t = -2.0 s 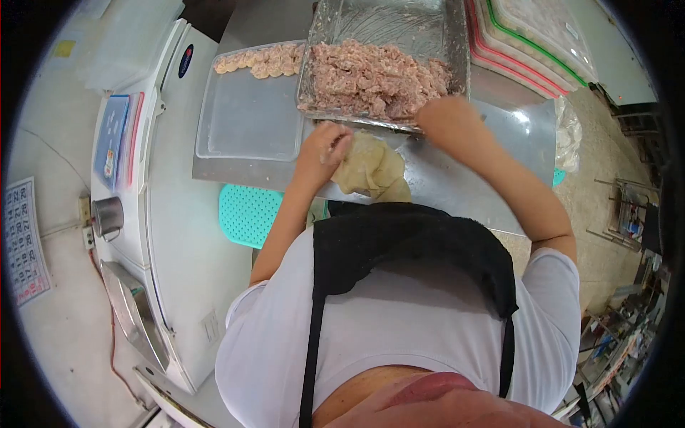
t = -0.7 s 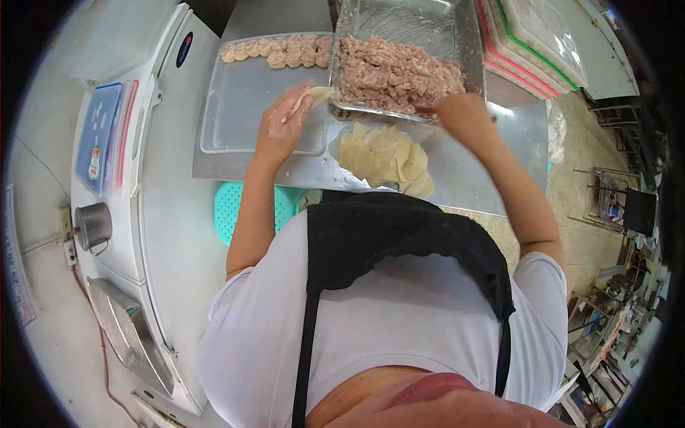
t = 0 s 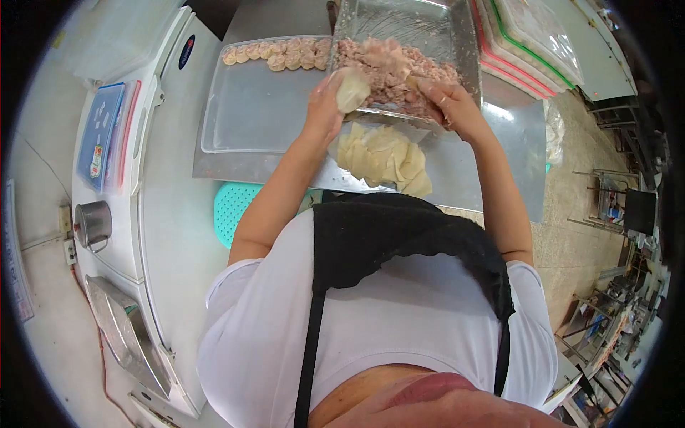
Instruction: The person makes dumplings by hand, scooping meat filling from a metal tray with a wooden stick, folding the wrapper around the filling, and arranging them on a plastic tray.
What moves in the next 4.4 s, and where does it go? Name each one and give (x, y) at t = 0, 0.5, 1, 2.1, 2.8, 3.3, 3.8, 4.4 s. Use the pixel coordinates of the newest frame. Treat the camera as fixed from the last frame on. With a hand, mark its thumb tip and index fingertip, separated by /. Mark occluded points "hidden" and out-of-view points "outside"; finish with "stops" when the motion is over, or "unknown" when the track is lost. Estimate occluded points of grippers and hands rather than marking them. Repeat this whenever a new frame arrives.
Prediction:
wooden spreading stick: (409, 81) (433, 75) (460, 52) (418, 83) (289, 95) (453, 149) (464, 96) (432, 100)
round dumpling wrapper: (351, 90) (392, 62) (410, 44) (392, 77) (244, 85) (257, 64) (268, 61) (268, 61)
left hand: (336, 68)/(349, 67) (355, 37)/(389, 33) (400, 35)/(405, 28) (418, 102)/(411, 54) (262, 100)/(258, 74) (263, 68)/(248, 48) (287, 76)/(279, 49) (423, 150)/(422, 144)
right hand: (420, 86)/(419, 105) (468, 96)/(465, 86) (490, 80)/(478, 73) (464, 104)/(455, 90) (323, 108)/(328, 97) (457, 169)/(447, 168) (472, 104)/(477, 107) (452, 104)/(453, 104)

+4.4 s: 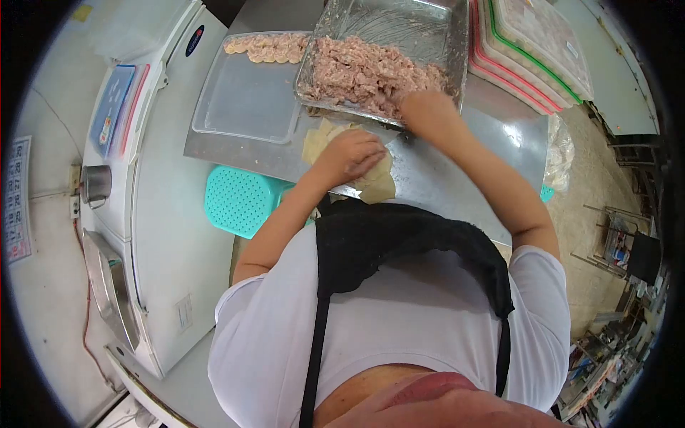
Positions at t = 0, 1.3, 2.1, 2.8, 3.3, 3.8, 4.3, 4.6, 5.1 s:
wooden spreading stick: (394, 98) (383, 96) (382, 129) (363, 123) (376, 144) (393, 108) (401, 114) (378, 103) (357, 97)
left hand: (376, 150)/(376, 143) (355, 146)/(358, 131) (356, 148)/(352, 131) (336, 140)/(334, 128) (330, 146)/(331, 134) (334, 138)/(332, 131) (337, 135)/(335, 126) (341, 146)/(340, 136) (334, 142)/(333, 136)
right hand: (416, 103)/(419, 104) (398, 122)/(406, 117) (391, 145)/(397, 133) (369, 141)/(374, 137) (362, 145)/(374, 141) (426, 110)/(432, 112) (414, 110)/(421, 111) (395, 107)/(406, 108) (369, 94)/(374, 96)

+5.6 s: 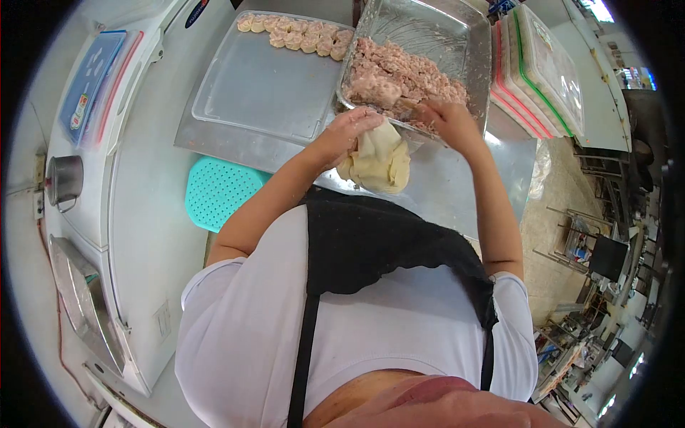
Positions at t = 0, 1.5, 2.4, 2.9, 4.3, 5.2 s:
wooden spreading stick: (413, 107) (471, 101) (463, 105) (478, 121) (438, 123) hidden
round dumpling wrapper: (378, 139) (424, 73) (418, 88) (436, 99) (253, 51) (268, 38)
left hand: (384, 124)/(382, 124) (425, 54)/(432, 50) (442, 101)/(430, 83) (457, 120)/(454, 98) (258, 57)/(251, 39) (365, 101)/(367, 95)
right hand: (423, 106)/(423, 108) (497, 126)/(490, 116) (480, 128)/(475, 117) (495, 145)/(486, 131) (447, 154)/(442, 148) (458, 136)/(461, 138)

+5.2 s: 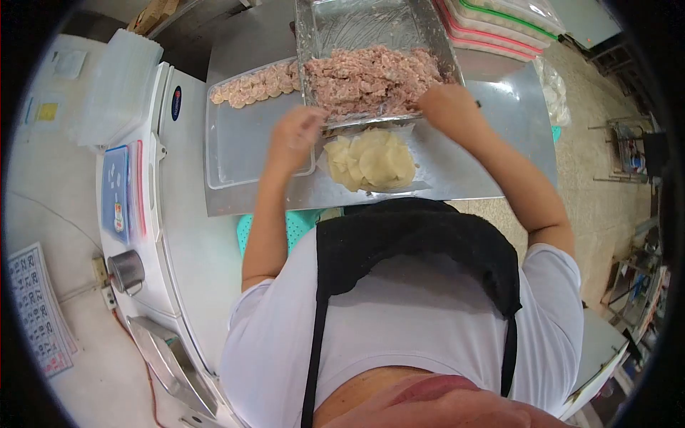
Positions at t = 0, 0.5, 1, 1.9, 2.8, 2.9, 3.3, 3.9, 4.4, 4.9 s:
wooden spreading stick: hidden hidden hidden (366, 89) (412, 73) (395, 81) (393, 79) (355, 86) (272, 127) (427, 143)
round dumpling wrapper: hidden (361, 147) (327, 139) (321, 82) (367, 74) (367, 83) (358, 81) (312, 97) (245, 131) (224, 106)
left hand: (320, 121)/(321, 114) (377, 151)/(375, 144) (325, 139)/(323, 135) (276, 62)/(320, 50) (396, 75)/(384, 43) (400, 90)/(396, 61) (377, 83)/(358, 71) (332, 109)/(319, 80) (258, 147)/(251, 123) (227, 107)/(211, 93)
right hand: (430, 103)/(436, 103) (431, 106)/(433, 105) (404, 113)/(406, 113) (393, 95)/(392, 83) (451, 78)/(437, 78) (444, 85)/(430, 81) (435, 76)/(427, 66) (404, 97)/(399, 83) (311, 140)/(312, 122) (438, 165)/(430, 168)

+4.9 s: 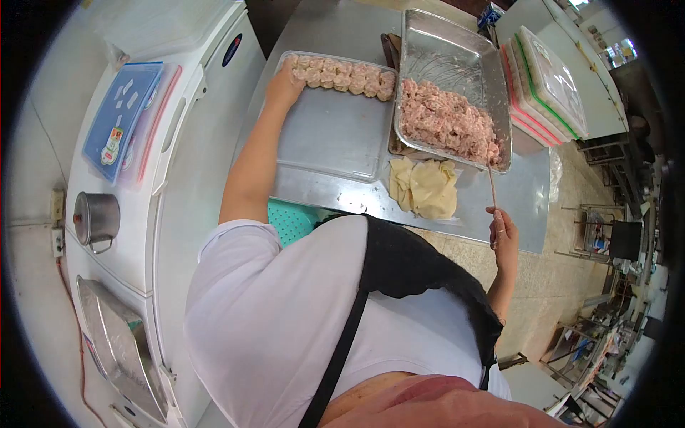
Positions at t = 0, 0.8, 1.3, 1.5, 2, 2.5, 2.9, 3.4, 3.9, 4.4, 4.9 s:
wooden spreading stick: (492, 190) (488, 160) (483, 154) (481, 152) (448, 139) (467, 118) (486, 123) (514, 136) (485, 128) (496, 140) (446, 124)
round dumpling wrapper: hidden hidden (456, 168) (458, 170) (396, 118) (437, 103) (473, 107) (514, 130) (472, 119) (493, 135) (423, 110)
left hand: (302, 80)/(292, 57) (453, 175)/(455, 167) (441, 155)/(439, 154) (444, 160)/(439, 156) (378, 110)/(378, 99) (401, 64)/(430, 74) (442, 69)/(461, 81) (505, 140)/(509, 115) (473, 130)/(461, 112) (492, 145)/(486, 118) (434, 127)/(425, 104)
right hand: (497, 209)/(487, 209) (501, 154)/(501, 154) (489, 144)/(489, 143) (499, 152)/(498, 151) (462, 141)/(460, 148) (489, 143)/(486, 133) (513, 145)/(510, 141) (535, 152)/(524, 147) (510, 145)/(504, 134) (525, 155)/(517, 145) (488, 147)/(483, 133)

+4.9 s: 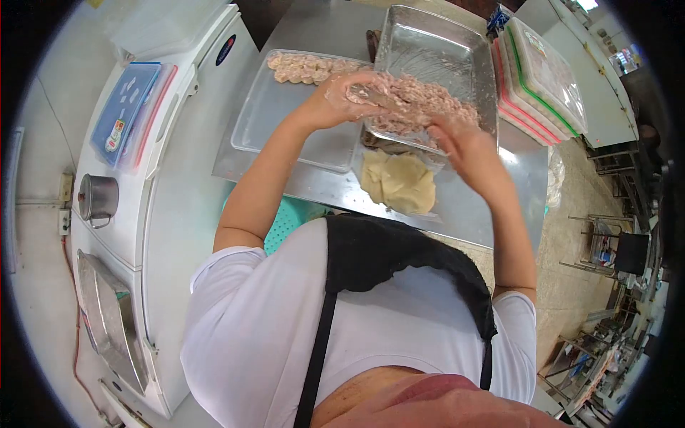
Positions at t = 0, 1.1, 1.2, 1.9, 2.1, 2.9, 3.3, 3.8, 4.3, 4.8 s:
wooden spreading stick: (394, 107) (462, 165) (456, 169) (452, 163) (472, 161) hidden hidden (445, 145) (441, 112) (470, 139)
round dumpling wrapper: (362, 93) (270, 74) (272, 74) (275, 70) (275, 69) (267, 73) stops
round dumpling wrapper: hidden hidden hidden hidden hidden (417, 166) (410, 169) (376, 125) (417, 93) (439, 101)
left hand: (382, 111)/(377, 90) (264, 80)/(264, 61) (264, 80)/(266, 61) (279, 74)/(272, 58) (287, 72)/(283, 56) (422, 166)/(417, 156) (416, 164)/(412, 160) (367, 109)/(369, 100) (393, 61)/(420, 66) (430, 62)/(448, 79)
right hand: (441, 128)/(439, 115) (463, 192)/(459, 184) (459, 194)/(456, 187) (455, 189)/(457, 183) (483, 167)/(490, 171) (485, 147)/(484, 148) (476, 142)/(476, 143) (461, 150)/(460, 151) (462, 134)/(455, 133) (482, 160)/(483, 156)

